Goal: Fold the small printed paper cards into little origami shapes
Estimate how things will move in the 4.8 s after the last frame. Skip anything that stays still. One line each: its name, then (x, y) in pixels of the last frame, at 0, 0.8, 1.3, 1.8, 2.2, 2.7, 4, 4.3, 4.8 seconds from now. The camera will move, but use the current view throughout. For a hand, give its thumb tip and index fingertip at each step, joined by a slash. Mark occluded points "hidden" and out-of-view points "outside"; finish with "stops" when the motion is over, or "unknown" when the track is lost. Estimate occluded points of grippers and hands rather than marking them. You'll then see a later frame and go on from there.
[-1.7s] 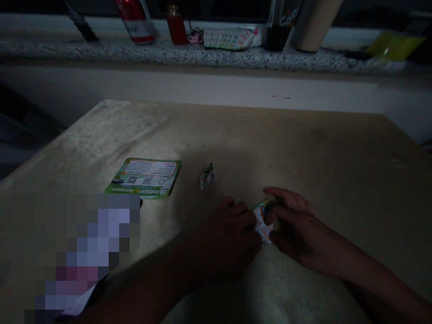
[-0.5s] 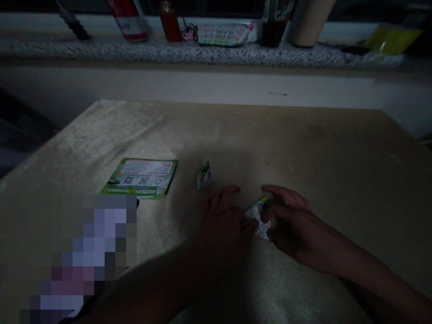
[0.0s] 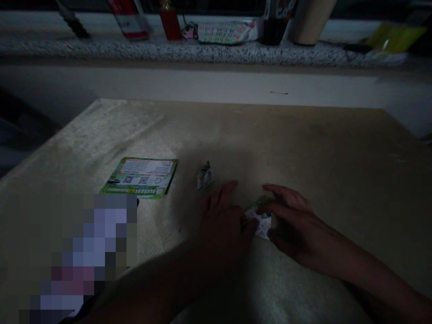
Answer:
left hand: (254, 222)/(245, 224) (254, 223)/(246, 226) (256, 224)/(245, 226) (256, 223)/(246, 225) (256, 223)/(247, 222) (255, 222)/(247, 222) (257, 223)/(255, 218) (254, 229)/(257, 220) (259, 233)/(260, 226)
right hand: (278, 232)/(258, 213) (277, 231)/(260, 207) (275, 231)/(267, 199) (279, 233)/(265, 201) (278, 232)/(253, 209) (278, 231)/(252, 206) (280, 233)/(252, 219) stops

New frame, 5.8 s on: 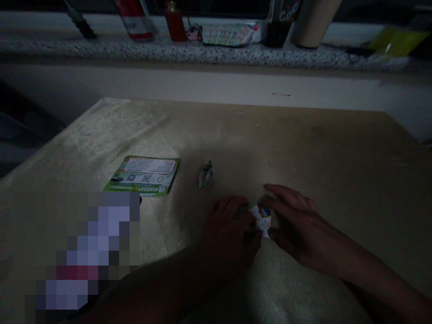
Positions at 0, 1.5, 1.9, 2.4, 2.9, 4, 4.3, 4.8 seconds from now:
left hand: (258, 231)/(256, 225) (260, 229)/(261, 222) (260, 229)/(260, 222) (259, 229)/(259, 223) (260, 229)/(260, 222) (274, 244)/(262, 219) (258, 232)/(261, 222) (253, 227)/(259, 220)
right hand: (278, 230)/(261, 209) (277, 230)/(256, 212) (277, 230)/(256, 212) (277, 230)/(256, 211) (277, 230)/(254, 214) (277, 229)/(255, 218) (270, 229)/(256, 220) (271, 229)/(253, 216)

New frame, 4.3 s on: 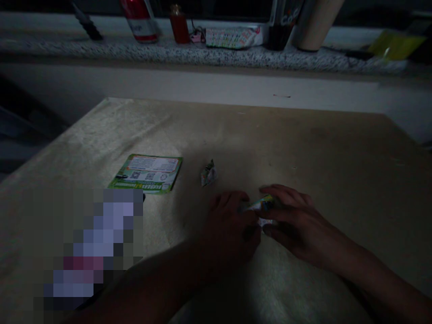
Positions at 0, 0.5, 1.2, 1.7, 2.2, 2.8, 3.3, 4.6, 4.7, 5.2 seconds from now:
printed paper card, partly folded: (261, 211) (262, 212) (259, 213) (260, 207) (262, 216) (265, 223) (257, 212) stops
left hand: (259, 229)/(261, 219) (253, 224)/(259, 218) (238, 224)/(255, 222) (250, 213)/(252, 214) (259, 214)/(259, 216) (256, 221)/(265, 223) (244, 210)/(254, 206) (248, 212)/(246, 214) (246, 210)/(244, 212) (255, 213)/(252, 213)
right hand: (270, 226)/(256, 217) (271, 226)/(254, 214) (271, 228)/(255, 215) (271, 227)/(258, 211) (270, 214)/(267, 219) (270, 215)/(275, 225) (278, 205)/(281, 215) (267, 218)/(262, 217) stops

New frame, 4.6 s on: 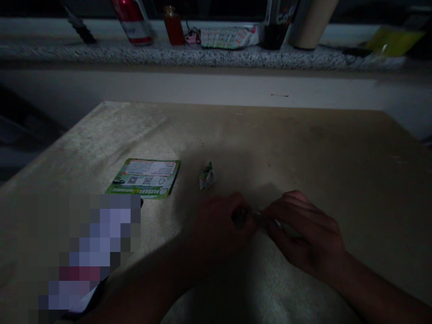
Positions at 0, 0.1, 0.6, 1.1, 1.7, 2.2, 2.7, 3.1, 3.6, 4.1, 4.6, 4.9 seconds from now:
printed paper card, partly folded: (259, 217) (259, 217) (258, 214) (261, 224) (259, 226) (263, 221) (257, 219) (257, 215) (262, 213) (257, 219) (254, 220) (251, 221)
left hand: (248, 215)/(246, 217) (245, 213)/(244, 215) (255, 217)/(252, 216) (246, 213)/(239, 222) (252, 214)/(249, 222) (248, 217)/(243, 221) (243, 219)/(243, 210) (252, 210)/(253, 214) (256, 208)/(254, 216) (254, 207)/(253, 216) (253, 205)/(248, 200) (245, 212)/(247, 208)
right hand: (267, 222)/(262, 221) (269, 221)/(265, 220) (269, 220)/(263, 220) (272, 221)/(264, 221) (263, 219)/(261, 231) (268, 210)/(265, 213) (259, 209)/(257, 208) (259, 213)/(260, 210) (260, 212)/(267, 207) (256, 222)/(259, 201) (260, 217)/(258, 214) (260, 220)/(257, 216)

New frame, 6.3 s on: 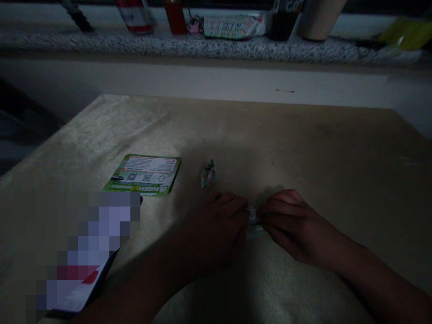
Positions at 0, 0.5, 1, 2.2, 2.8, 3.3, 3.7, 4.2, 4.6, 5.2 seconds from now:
printed paper card, partly folded: (253, 221) (252, 220) (251, 219) (251, 219) (255, 222) (254, 221) (253, 222) (253, 220) (254, 220) (263, 220)
left hand: (248, 230)/(253, 225) (244, 222)/(243, 224) (245, 216)/(236, 217) (246, 217)/(235, 218) (245, 218)/(235, 218) (245, 222)/(231, 220) (225, 222)/(222, 223) (234, 223)/(241, 207) (246, 222)/(248, 214) (260, 215)/(259, 220)
right hand: (266, 229)/(259, 232) (262, 226)/(258, 224) (261, 217)/(265, 223) (255, 221)/(265, 222) (274, 219)/(281, 218) (275, 220)/(282, 219) (275, 220)/(282, 218) (268, 225)/(260, 209) (262, 222)/(257, 216) (260, 228)/(259, 224)

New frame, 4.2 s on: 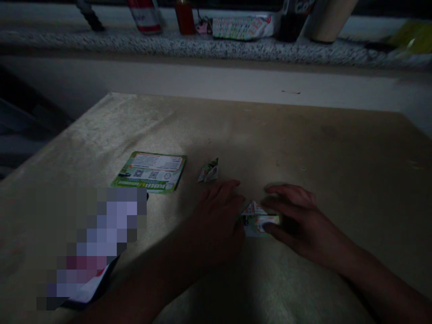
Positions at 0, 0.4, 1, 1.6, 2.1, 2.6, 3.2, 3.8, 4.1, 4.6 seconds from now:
printed paper card, partly folded: (257, 220) (258, 220) (267, 220) (268, 228) (270, 225) (275, 214) (284, 208) (285, 209) (284, 211) (282, 215)
left hand: (237, 222)/(245, 206) (250, 221)/(252, 213) (265, 215)/(263, 220) (270, 217)/(259, 226) (269, 222)/(252, 220) (265, 221)/(254, 207) (256, 209)/(257, 206) (260, 210)/(257, 212) (259, 213)/(257, 217) (261, 230)/(247, 241)
right hand: (271, 226)/(264, 210) (266, 222)/(261, 215) (264, 228)/(263, 223) (266, 234)/(267, 238) (270, 230)/(269, 230) (271, 222)/(272, 210) (279, 212)/(286, 206) (281, 212)/(287, 206) (280, 214)/(287, 207) (276, 223)/(285, 187)

